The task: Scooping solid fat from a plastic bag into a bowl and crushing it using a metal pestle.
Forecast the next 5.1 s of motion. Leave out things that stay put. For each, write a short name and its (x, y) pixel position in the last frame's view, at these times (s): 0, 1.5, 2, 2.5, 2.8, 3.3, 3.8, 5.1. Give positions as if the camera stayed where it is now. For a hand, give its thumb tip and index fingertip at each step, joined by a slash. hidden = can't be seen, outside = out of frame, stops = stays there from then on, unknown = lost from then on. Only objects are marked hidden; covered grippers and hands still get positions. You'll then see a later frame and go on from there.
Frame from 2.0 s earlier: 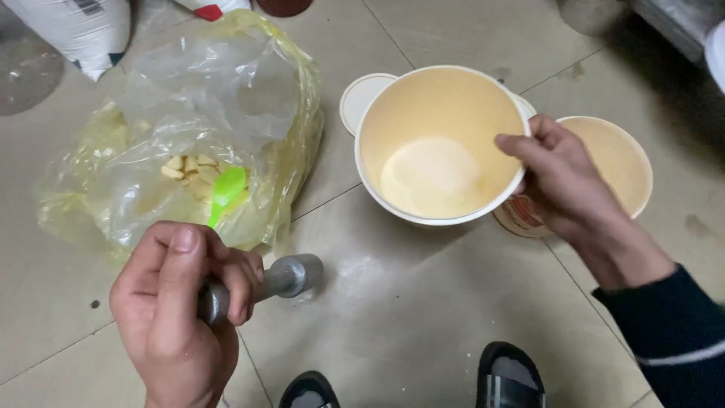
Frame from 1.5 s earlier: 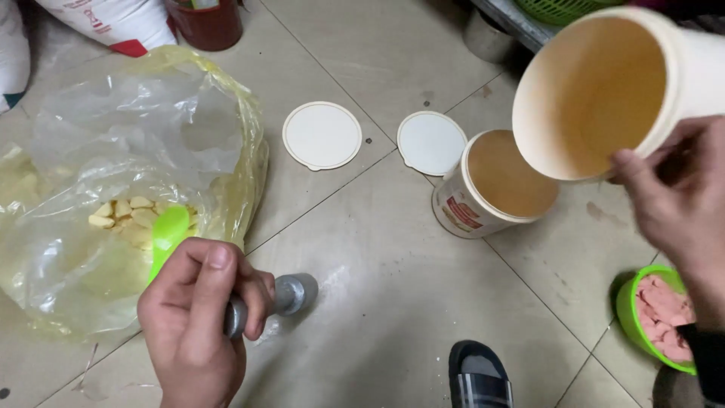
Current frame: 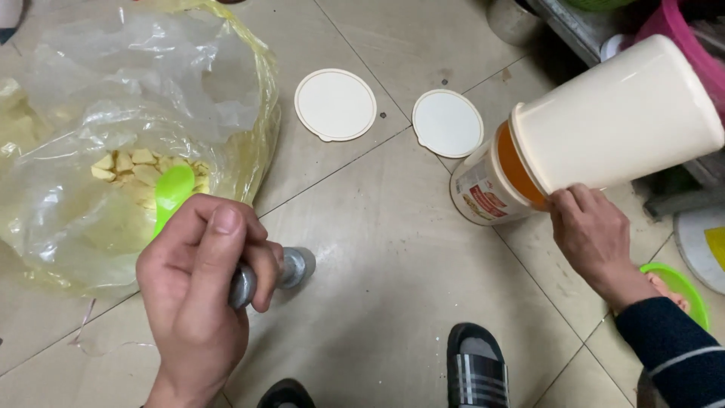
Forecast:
cream plastic tub: (612, 122) (386, 150) (397, 186) (402, 189) stops
metal pestle: (272, 275) (201, 291) (192, 251) (320, 258) (322, 262) (281, 229) (281, 212) (271, 230)
green plastic spoon: (171, 195) (171, 195) (171, 195) (171, 195) (171, 195) (171, 195) (171, 195) (146, 206)
left hand: (227, 221)/(254, 243) (109, 231)/(158, 251) (52, 188)/(124, 218) (402, 343)/(395, 348) (332, 313)/(299, 262) (283, 266)/(271, 242) (277, 245)/(270, 221) (102, 230)/(104, 227)
right hand: (553, 200)/(560, 199) (442, 165)/(441, 162) (449, 192)/(433, 198) (320, 267)/(309, 281) (320, 285)/(310, 270) (333, 283)/(319, 277) (390, 258)/(377, 265) (500, 147)/(494, 158)

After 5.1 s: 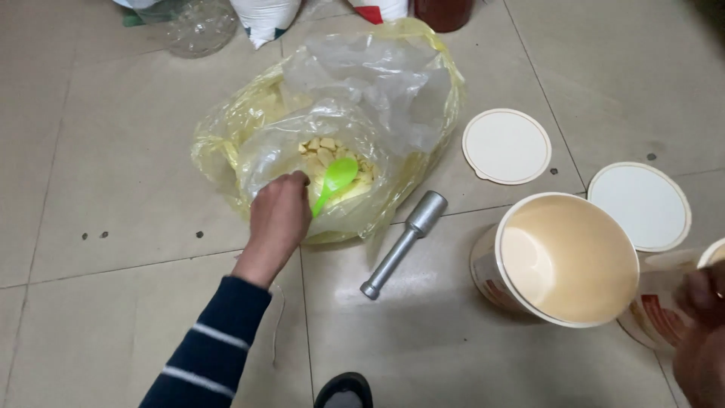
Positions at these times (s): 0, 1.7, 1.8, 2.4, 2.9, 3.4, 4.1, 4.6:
cream plastic tub: (557, 260) (557, 260) (554, 254) (502, 249) (443, 245) (449, 252) (461, 247) (464, 244)
green plastic spoon: (332, 185) (351, 163) (345, 163) (318, 196) (426, 236) (401, 222) hidden hidden
left hand: (300, 192)/(301, 190) (344, 180)/(345, 184) (330, 182)/(338, 188) (294, 222)/(308, 230) (378, 270)/(393, 254) (352, 268)/(358, 244) (329, 202)/(327, 208) (325, 177)/(327, 182)

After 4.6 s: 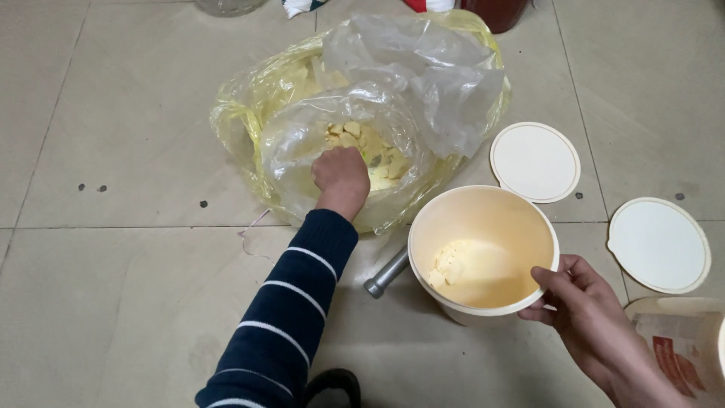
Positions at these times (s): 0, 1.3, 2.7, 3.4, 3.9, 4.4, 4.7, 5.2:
cream plastic tub: (483, 254) (484, 258) (487, 277) (496, 264) (495, 260) (491, 257) (492, 260) (487, 276)
green plastic spoon: hidden (360, 145) (437, 225) (383, 165) (353, 128) (363, 138) (349, 164) (401, 219)
left hand: (348, 166)/(348, 172) (352, 166)/(358, 166) (392, 277)/(409, 240) (361, 167)/(361, 167) (374, 155)/(368, 149) (360, 161)/(366, 150) (340, 195)/(347, 194) (382, 284)/(385, 247)
right hand: (542, 271)/(539, 273) (544, 274)/(541, 276) (546, 308)/(552, 302) (559, 296)/(554, 289) (562, 295)/(559, 285) (553, 292)/(552, 287) (555, 291)/(552, 286) (544, 306)/(548, 304)

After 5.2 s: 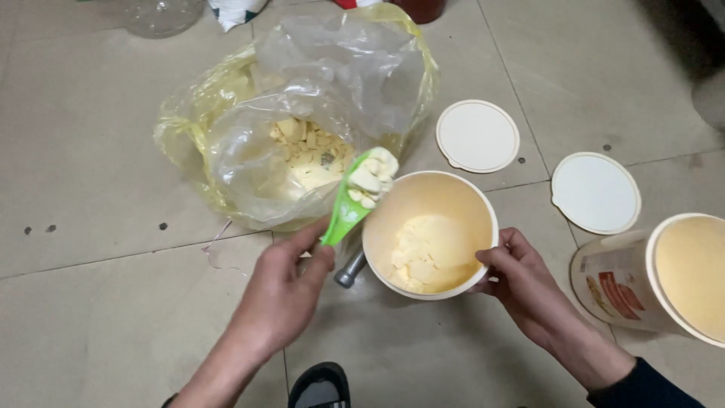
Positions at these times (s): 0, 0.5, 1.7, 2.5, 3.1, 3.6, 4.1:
cream plastic tub: (431, 236) (433, 240) (511, 240) (509, 247) (440, 265) (435, 269) (434, 265)
metal pestle: (352, 267) hidden (389, 225) (439, 230) (444, 235) (423, 246) (411, 248)
green plastic spoon: (352, 202) (395, 246) (323, 168) stops
left hand: (328, 254)/(330, 223) (345, 292)/(370, 248) (370, 263)/(392, 248) (436, 235)/(447, 219) (458, 247)/(441, 245) (446, 249)/(413, 253) (426, 240)/(400, 217)
right hand: (482, 253)/(486, 251) (489, 262)/(492, 258) (574, 252)/(564, 245) (563, 262)/(558, 266) (491, 272)/(484, 284) stops

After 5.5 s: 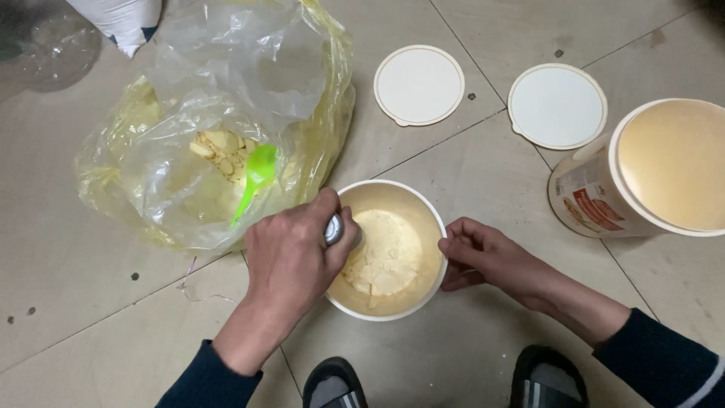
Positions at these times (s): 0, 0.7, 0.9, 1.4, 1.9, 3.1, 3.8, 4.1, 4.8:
cream plastic tub: (379, 249) (379, 247) (375, 244) (371, 244) (374, 243) (369, 243) (374, 241) (371, 240) (366, 235)
metal pestle: (341, 232) (376, 214) (376, 203) (381, 225) (356, 237) (388, 219) (362, 211) (363, 217) (373, 210)
left hand: (344, 216)/(331, 225) (381, 197)/(370, 201) (388, 184)/(374, 191) (396, 214)/(380, 219) (365, 224)/(348, 228) (400, 210)/(387, 212) (372, 195)/(359, 201) (376, 205)/(361, 212) (388, 201)/(371, 203)
right hand: (444, 244)/(441, 250) (438, 241)/(438, 249) (438, 237)/(437, 247) (435, 238)/(434, 244) (436, 235)/(429, 215) (437, 244)/(430, 210) (438, 242)/(432, 206) (437, 241)/(432, 207) (428, 239)/(428, 206)

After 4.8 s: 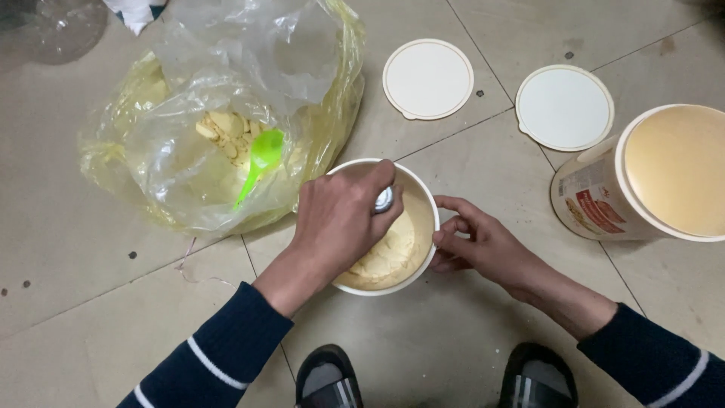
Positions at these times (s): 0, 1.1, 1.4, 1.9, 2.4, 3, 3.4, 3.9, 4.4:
metal pestle: (382, 202) (398, 218) (404, 205) (386, 204) (389, 208) (367, 205) (356, 199) (388, 194) (361, 198)
left hand: (397, 194)/(379, 195) (414, 210)/(397, 211) (413, 197)/(399, 197) (405, 196)/(386, 198) (403, 201)/(387, 200) (376, 191)/(358, 192) (366, 185)/(349, 190) (400, 187)/(386, 182) (376, 184)/(356, 189)
right hand: (435, 234)/(434, 202) (438, 198)/(424, 186) (451, 211)/(434, 197) (453, 203)/(435, 190) (440, 222)/(428, 193) (440, 231)/(433, 191) stops

